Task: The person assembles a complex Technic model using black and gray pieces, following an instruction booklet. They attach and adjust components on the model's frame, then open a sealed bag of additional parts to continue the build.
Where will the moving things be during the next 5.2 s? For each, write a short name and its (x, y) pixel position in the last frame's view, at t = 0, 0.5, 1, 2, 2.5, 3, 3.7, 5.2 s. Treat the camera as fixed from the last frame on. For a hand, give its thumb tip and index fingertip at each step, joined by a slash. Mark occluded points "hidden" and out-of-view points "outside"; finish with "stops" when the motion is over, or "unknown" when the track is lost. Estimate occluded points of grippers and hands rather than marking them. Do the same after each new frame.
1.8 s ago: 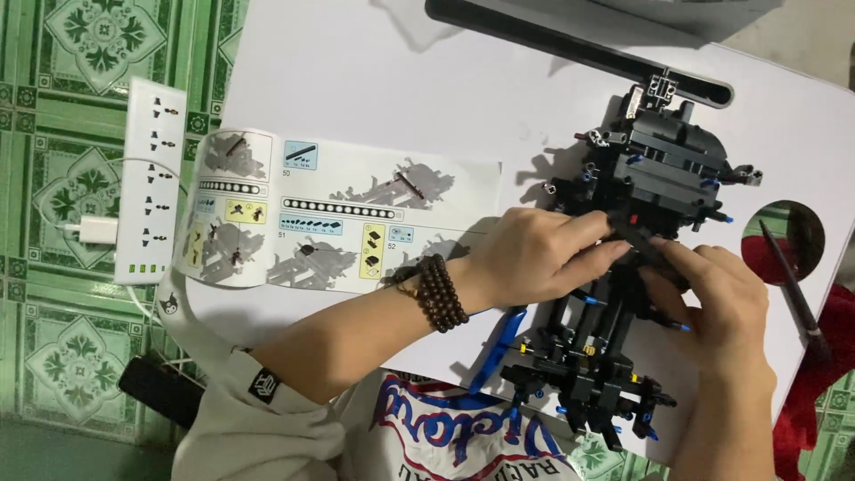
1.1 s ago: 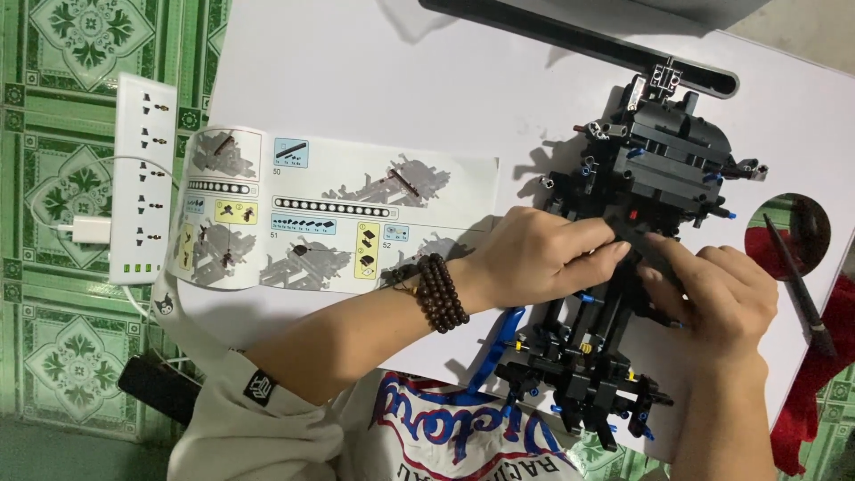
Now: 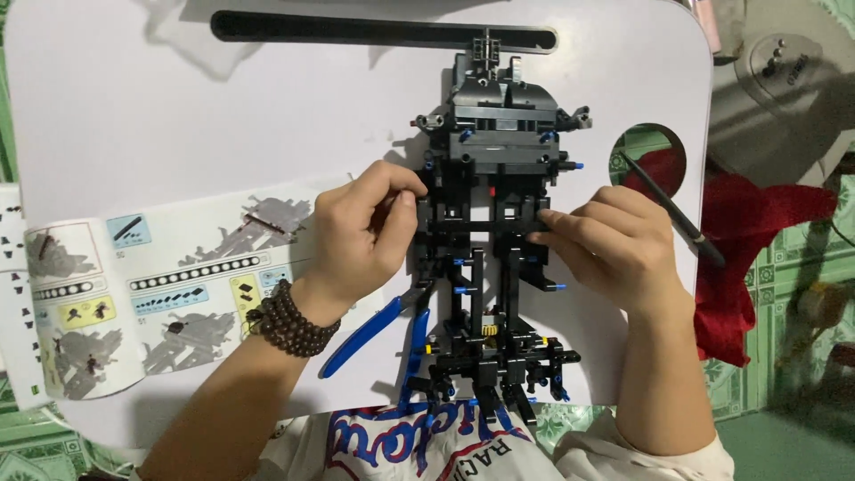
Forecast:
black Technic model chassis: (489, 238) (489, 238) (489, 238) (496, 217) stops
long black Technic beam: (482, 226) (495, 202) (493, 190) (495, 184) (496, 180) (500, 179) (499, 182) (490, 185)
left hand: (405, 194)/(423, 198) (439, 205)/(443, 197) (441, 193)/(437, 191) (445, 186)/(434, 145) (443, 180)/(434, 154) (440, 179)/(440, 168) (438, 182)/(439, 175) (434, 192)/(423, 137)
right hand: (538, 217)/(547, 225) (544, 200)/(546, 198) (551, 194)/(557, 192) (546, 188)/(576, 157) (562, 175)/(582, 168) (545, 185)/(565, 176) (550, 187)/(568, 184) (546, 189)/(551, 182)

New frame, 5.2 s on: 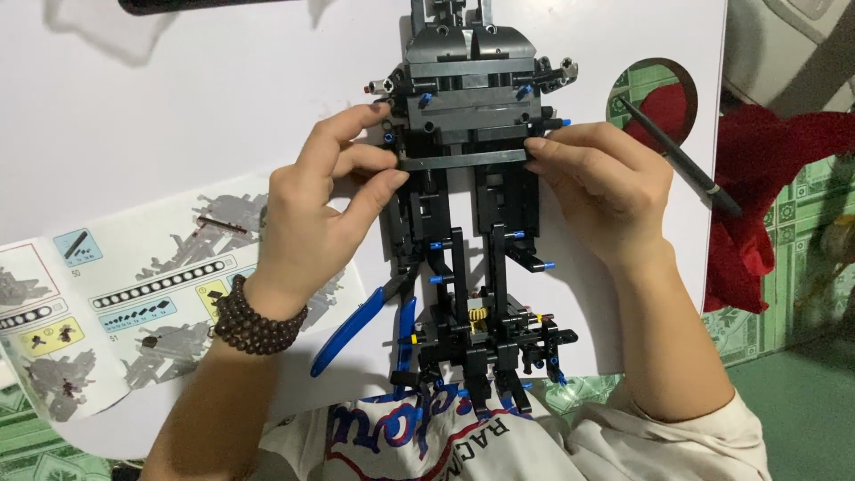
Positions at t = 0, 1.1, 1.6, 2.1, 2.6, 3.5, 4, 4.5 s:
left hand: (399, 174)/(376, 111) (402, 167)/(390, 120) (410, 161)/(390, 119) (398, 152)/(394, 123) (414, 164)/(398, 131) stops
right hand: (530, 155)/(535, 147) (529, 152)/(543, 148) (527, 150)/(546, 151) (528, 156)/(552, 141) (536, 159)/(551, 135) (547, 146)/(553, 139) (548, 148)/(563, 134) (550, 139)/(557, 142)

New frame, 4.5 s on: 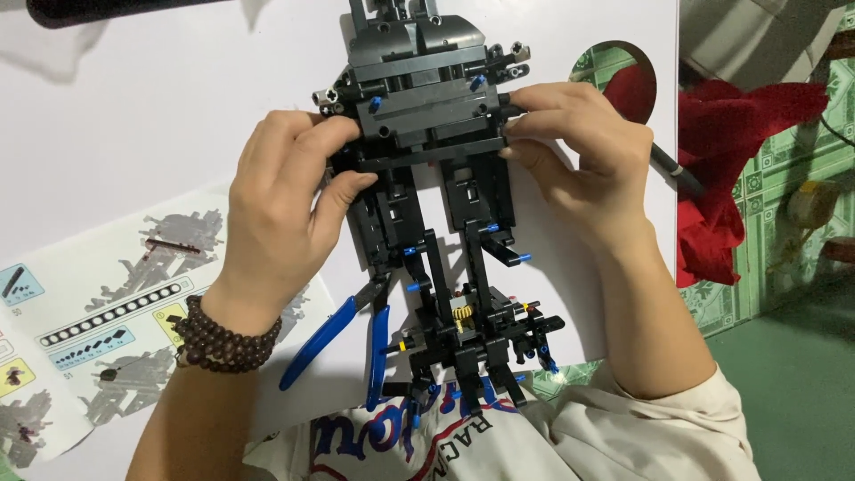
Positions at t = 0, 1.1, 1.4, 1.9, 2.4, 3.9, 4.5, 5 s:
black Technic model chassis: (436, 198) (430, 199) (430, 198) (430, 199) (432, 198) (428, 198) (428, 200) (470, 209)
left hand: (365, 164)/(350, 131) (357, 155)/(343, 125) (358, 158)/(342, 124) (365, 159)/(345, 129) (363, 161)/(347, 131) (357, 156)/(343, 127) (364, 170)/(347, 131) (509, 167)/(489, 150)
right hand: (508, 133)/(515, 135) (497, 140)/(519, 148) (509, 133)/(515, 143) (509, 136)/(516, 141) (511, 143)/(511, 138) (504, 155)/(543, 106) (507, 158)/(538, 100) (524, 133)/(531, 88)

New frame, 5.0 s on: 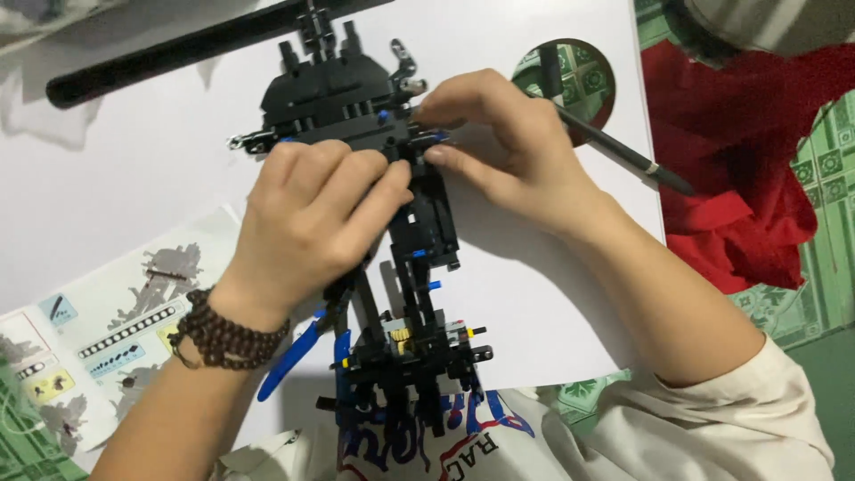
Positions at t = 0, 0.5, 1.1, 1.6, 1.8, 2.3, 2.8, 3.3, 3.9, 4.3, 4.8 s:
black Technic model chassis: (381, 230) (389, 224) (387, 225) (390, 220) (392, 219) (355, 232) (367, 227) (365, 227) (361, 230) (376, 228) (371, 228)
long black Technic beam: hidden hidden hidden hidden hidden (337, 178) (350, 174) (353, 174) (347, 174) (367, 172) (361, 172)
left hand: (415, 186)/(397, 171) (417, 166)/(381, 191) (414, 164)/(364, 195) (413, 162)/(369, 191) (414, 164)/(388, 148) (265, 203)/(257, 186) (293, 195)/(274, 163) (307, 192)/(283, 157) (317, 219)/(261, 153) (323, 210)/(311, 179) (319, 214)/(300, 178)
right hand: (430, 152)/(427, 108) (419, 147)/(418, 123) (424, 147)/(412, 128) (424, 154)/(415, 136) (435, 144)/(410, 124) (408, 170)/(407, 126) (417, 169)/(427, 123) (409, 168)/(417, 118) (425, 179)/(431, 105) (431, 174)/(431, 111) (423, 170)/(428, 111)

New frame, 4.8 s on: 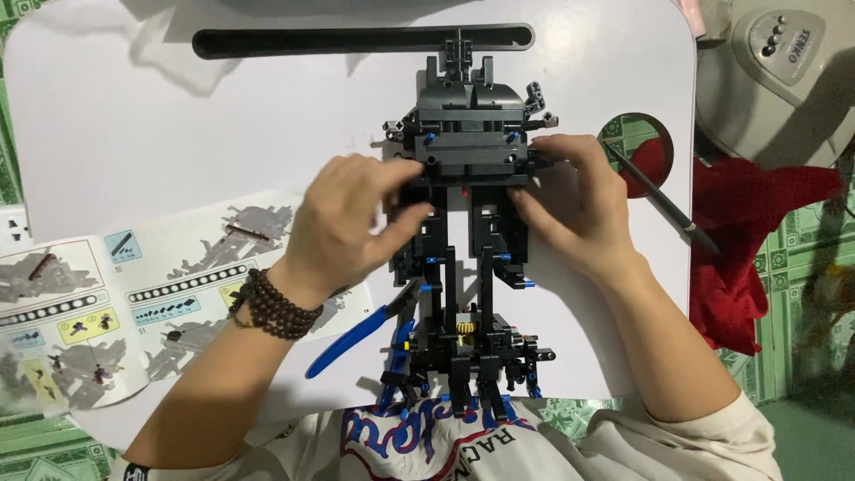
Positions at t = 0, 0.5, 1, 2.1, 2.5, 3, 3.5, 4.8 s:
black Technic model chassis: (466, 230) (461, 227) (443, 221) (482, 262) (480, 263) (471, 263) (474, 258) (463, 273)
long black Technic beam: (470, 180) (462, 177) (444, 161) (457, 174) (454, 180) (450, 177) (455, 173) (442, 194)
left hand: (427, 209)/(421, 174) (398, 195)/(379, 118) (385, 171)/(350, 92) (358, 156)/(402, 131) (371, 164)/(399, 143) (346, 163)/(371, 118) (308, 165)/(324, 100) (324, 152)/(345, 152)
right hand: (517, 190)/(539, 143) (512, 201)/(548, 147) (511, 226)/(531, 151) (529, 250)/(498, 182) (528, 256)/(495, 181) (519, 261)/(497, 175) (520, 254)/(500, 174) (511, 259)/(493, 166)

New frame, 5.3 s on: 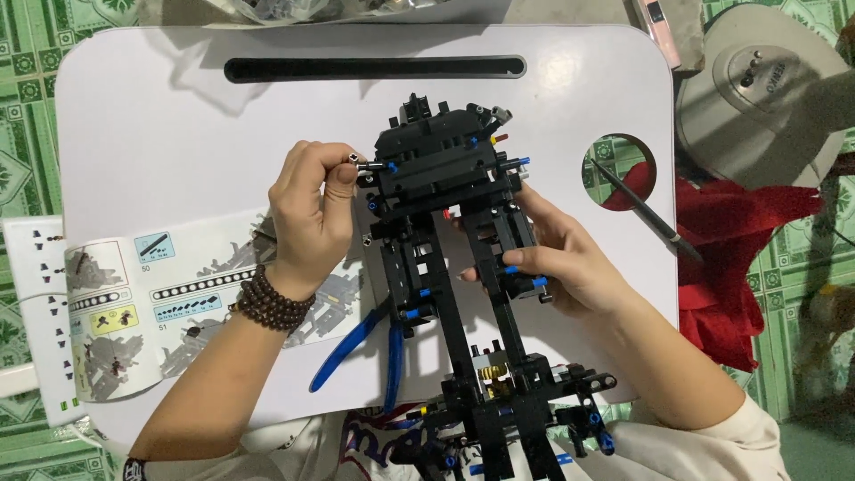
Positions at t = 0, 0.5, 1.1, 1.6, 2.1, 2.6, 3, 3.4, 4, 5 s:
black Technic model chassis: (461, 271) (463, 277) (495, 252) (498, 242) (496, 240) (503, 237) (484, 217) (465, 212) (457, 214) (454, 223)
long black Technic beam: (445, 198) (447, 203) (481, 160) (491, 147) (488, 145) (493, 147) (476, 150) (464, 152) (460, 158) (448, 167)
instruction booklet: (200, 299) (200, 299) (200, 299) (200, 299) (200, 299) (200, 299) (200, 299) (179, 309) (173, 310) (163, 319)
blue-handled cutters: (374, 339) (374, 339) (374, 339) (374, 339) (374, 339) (374, 339) (374, 339) (374, 339) (374, 339) (336, 309)
left hand: (346, 157)/(362, 165) (346, 163)/(359, 172) (316, 148)/(348, 136) (331, 150)/(362, 146) (341, 151)/(370, 149) (306, 160)/(341, 156) outside/(32, 478) (284, 343)/(202, 290) (372, 388)/(314, 332) (292, 353)/(311, 306)
right hand: (505, 261)/(490, 175) (506, 256)/(490, 170) (517, 233)/(495, 181) (539, 220)/(508, 191) (542, 215)/(510, 185) (538, 233)/(516, 194) (514, 227)/(505, 183) (489, 231)/(483, 174) (480, 234)/(479, 172) (474, 239)/(467, 186)

